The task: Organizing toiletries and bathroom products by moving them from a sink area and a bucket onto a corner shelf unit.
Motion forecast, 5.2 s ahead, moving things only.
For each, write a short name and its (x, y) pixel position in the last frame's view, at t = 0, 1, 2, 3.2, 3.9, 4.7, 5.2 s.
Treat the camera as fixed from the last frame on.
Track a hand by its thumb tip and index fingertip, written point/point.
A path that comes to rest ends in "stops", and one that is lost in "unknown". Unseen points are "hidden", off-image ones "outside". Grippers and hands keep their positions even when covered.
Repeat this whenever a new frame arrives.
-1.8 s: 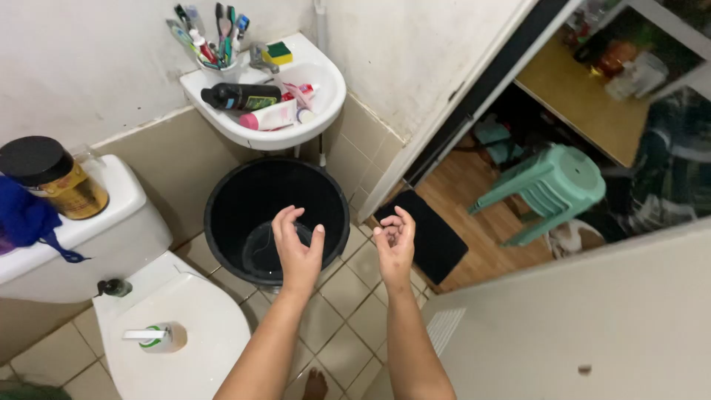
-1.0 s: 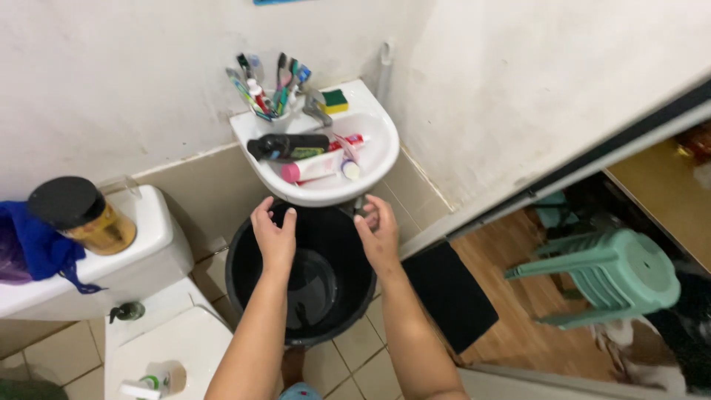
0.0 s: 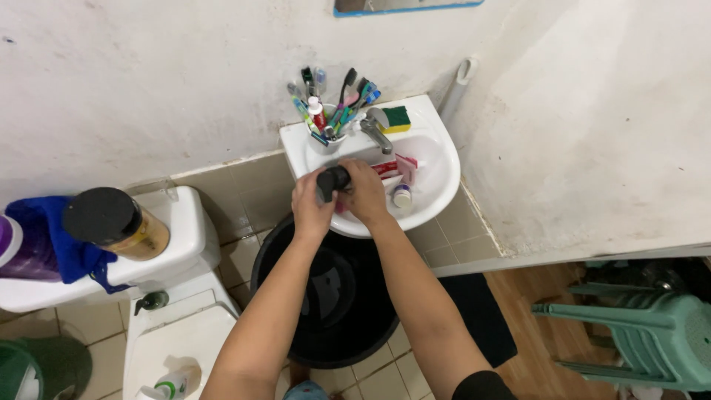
large black pump bottle with green label: (334, 183) (303, 195) (314, 203) outside outside outside outside
white tube with pink cap: (343, 206) (349, 188) (356, 202) (137, 380) outside outside outside
left hand: (335, 195)/(322, 168) (322, 211)/(305, 185) (330, 222)/(318, 196) outside/(147, 389) outside outside outside
right hand: (337, 193)/(342, 162) (357, 195)/(354, 175) (387, 193)/(377, 190) outside/(129, 384) outside outside outside

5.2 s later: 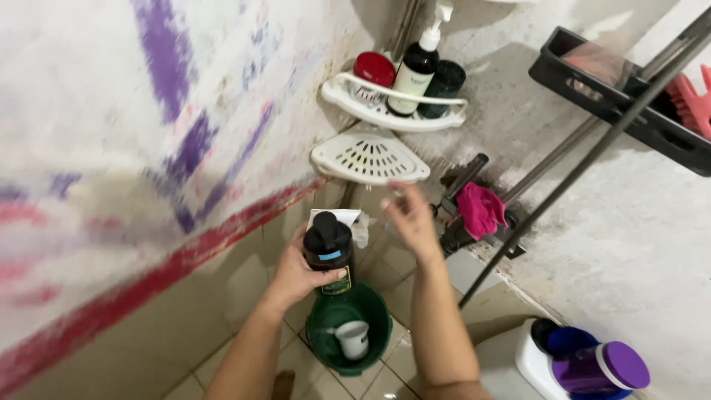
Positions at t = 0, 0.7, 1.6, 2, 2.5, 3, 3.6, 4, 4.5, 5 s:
large black pump bottle with green label: (330, 256) (338, 192) (347, 188) (349, 188) (347, 188) (340, 182) (362, 185) (363, 158) (358, 128) (368, 117)
white tube with pink cap: (341, 219) (332, 120) (356, 115) (359, 114) (355, 114) (348, 100) (384, 97) (431, 65) (446, 19) (438, 28)
dark bottle with white pump and pale label: (413, 77) (404, 88) (401, 64) (399, 58) (411, 31) stops
left hand: (342, 273)/(327, 230) (345, 214)/(342, 181) (357, 206)/(348, 177) (360, 205)/(351, 177) (358, 206)/(350, 176) (352, 198)/(338, 163) (369, 202)/(354, 157) (373, 178)/(362, 127) (371, 146)/(367, 124) (380, 133)/(376, 112)
right hand: (383, 204)/(389, 186) (404, 67)/(421, 52) (410, 39)/(424, 32) (406, 46)/(426, 27) (376, 96)/(377, 82) (377, 108)/(381, 77) (384, 165)/(379, 147) (453, 109)/(452, 105) (468, 42)/(470, 36) (434, 72)/(451, 49)

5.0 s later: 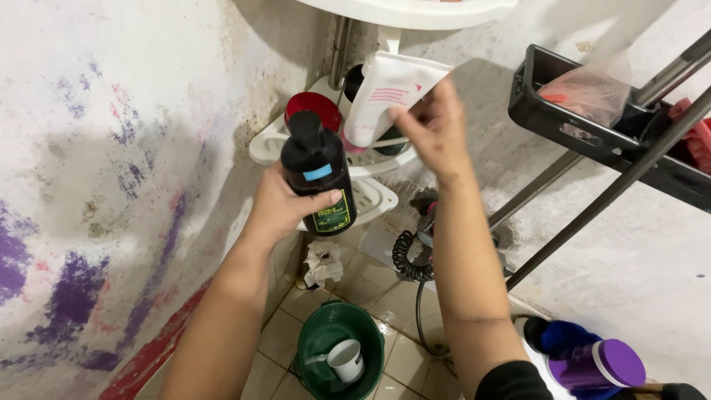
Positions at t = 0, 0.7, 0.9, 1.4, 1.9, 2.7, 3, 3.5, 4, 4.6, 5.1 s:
large black pump bottle with green label: (318, 177) (305, 163) (306, 165) (304, 169) (382, 113) (355, 113) (376, 84) (347, 64) (329, 64) (305, 78) (318, 89)
white tube with pink cap: (388, 99) (368, 101) (374, 103) (376, 97) stops
clear jar with red lid: (312, 110) (312, 110) (312, 110) (312, 110) (312, 110) (309, 102) (314, 100) (301, 92) hidden hidden hidden
left hand: (336, 196)/(327, 166) (325, 177)/(310, 138) (326, 179)/(313, 144) (326, 184)/(311, 148) (321, 105)/(311, 75) (306, 121)/(297, 95) (313, 123)/(297, 86) (292, 112)/(298, 103) (282, 84)/(291, 85) (278, 101)/(275, 105) (294, 124)/(262, 102)
right hand: (391, 108)/(408, 76) (372, 121)/(383, 98) (384, 122)/(408, 83) (378, 169)/(404, 116) (343, 149)/(395, 109) (321, 154)/(379, 90) (341, 117)/(401, 61) (317, 97)/(371, 32) (303, 98)/(356, 38) (285, 111)/(324, 68) (300, 118)/(334, 67)

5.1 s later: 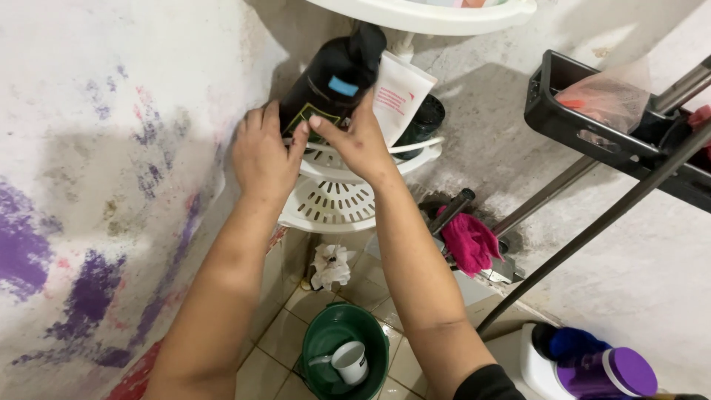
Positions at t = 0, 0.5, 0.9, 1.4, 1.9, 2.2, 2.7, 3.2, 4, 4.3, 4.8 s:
large black pump bottle with green label: (331, 89) (328, 85) (327, 90) (310, 89) (271, 92) (260, 84) (260, 85) (264, 111) (330, 76) (349, 83) (347, 95)
clear jar with red lid: hidden hidden hidden hidden (326, 76) (326, 76) (324, 66) (313, 50) (434, 190) (415, 202) (403, 205)
left hand: (306, 124)/(275, 101) (316, 122)/(281, 101) (316, 140)/(282, 117) (315, 147)/(274, 97) (304, 123)/(276, 91) (295, 108)/(273, 85) (291, 112)/(270, 92) (296, 131)/(264, 108) (338, 106)/(324, 49) (349, 115)/(345, 60) (340, 135)/(327, 86)
right hand: (312, 118)/(348, 67) (329, 97)/(348, 65) (320, 123)/(350, 74) (304, 134)/(327, 70) (309, 128)/(303, 68) (338, 114)/(335, 57) (330, 94)/(322, 60) (344, 77)/(328, 13) (403, 209)/(476, 201) (389, 218)/(456, 207) (382, 221)/(440, 206)

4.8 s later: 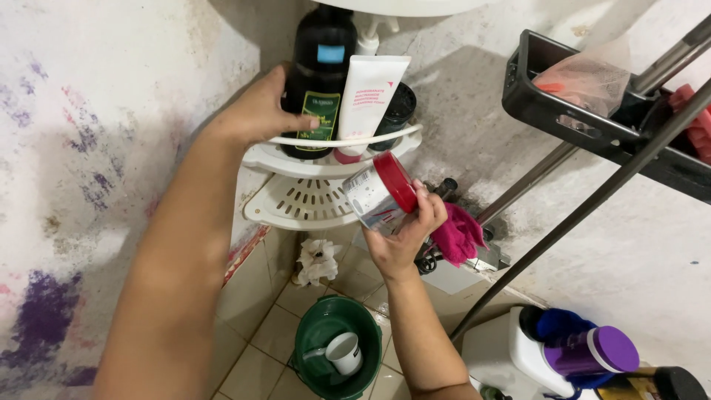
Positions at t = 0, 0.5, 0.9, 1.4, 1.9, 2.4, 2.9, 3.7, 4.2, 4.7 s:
clear jar with red lid: (380, 193) (379, 193) (371, 204) (302, 202) (292, 198) (289, 197) (304, 200) (272, 198) (224, 98) (244, 80)
left hand: (316, 125)/(299, 75) (309, 135)/(294, 91) (295, 136)/(261, 92) (296, 211)/(277, 192) (290, 218)/(281, 191) (290, 215)/(269, 189) (300, 220)/(282, 195) (284, 230)/(248, 184) (262, 124)/(210, 99) (280, 102)/(231, 80)
right hand: (364, 211)/(420, 192) (365, 211)/(415, 191) (362, 223)/(408, 202) (308, 219)/(304, 194) (300, 217)/(303, 190) (291, 212)/(308, 177) (297, 218)/(325, 176) (290, 228)/(321, 192) (270, 181)/(288, 147) (316, 75)/(345, 39)

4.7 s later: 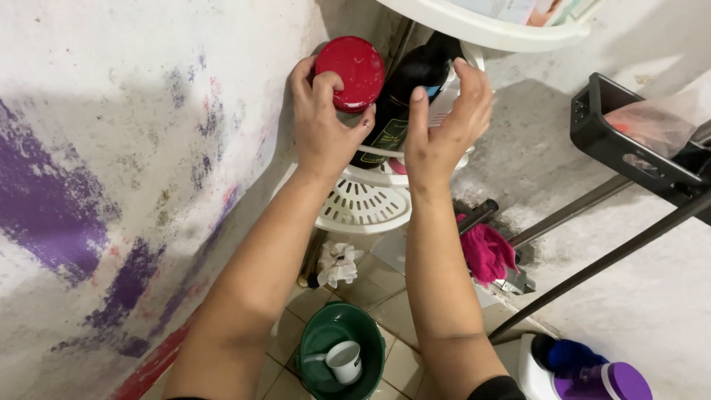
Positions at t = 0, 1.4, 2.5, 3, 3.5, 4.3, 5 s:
clear jar with red lid: (348, 82) (362, 87) (362, 87) hidden hidden hidden hidden
left hand: (369, 107)/(338, 81) (345, 173)/(326, 147) (398, 249)/(385, 221) (521, 343)/(519, 309) outside outside outside
right hand: (418, 89)/(460, 62) (402, 191)/(430, 172) (414, 262)/(441, 245) (529, 348)/(567, 345) outside outside outside

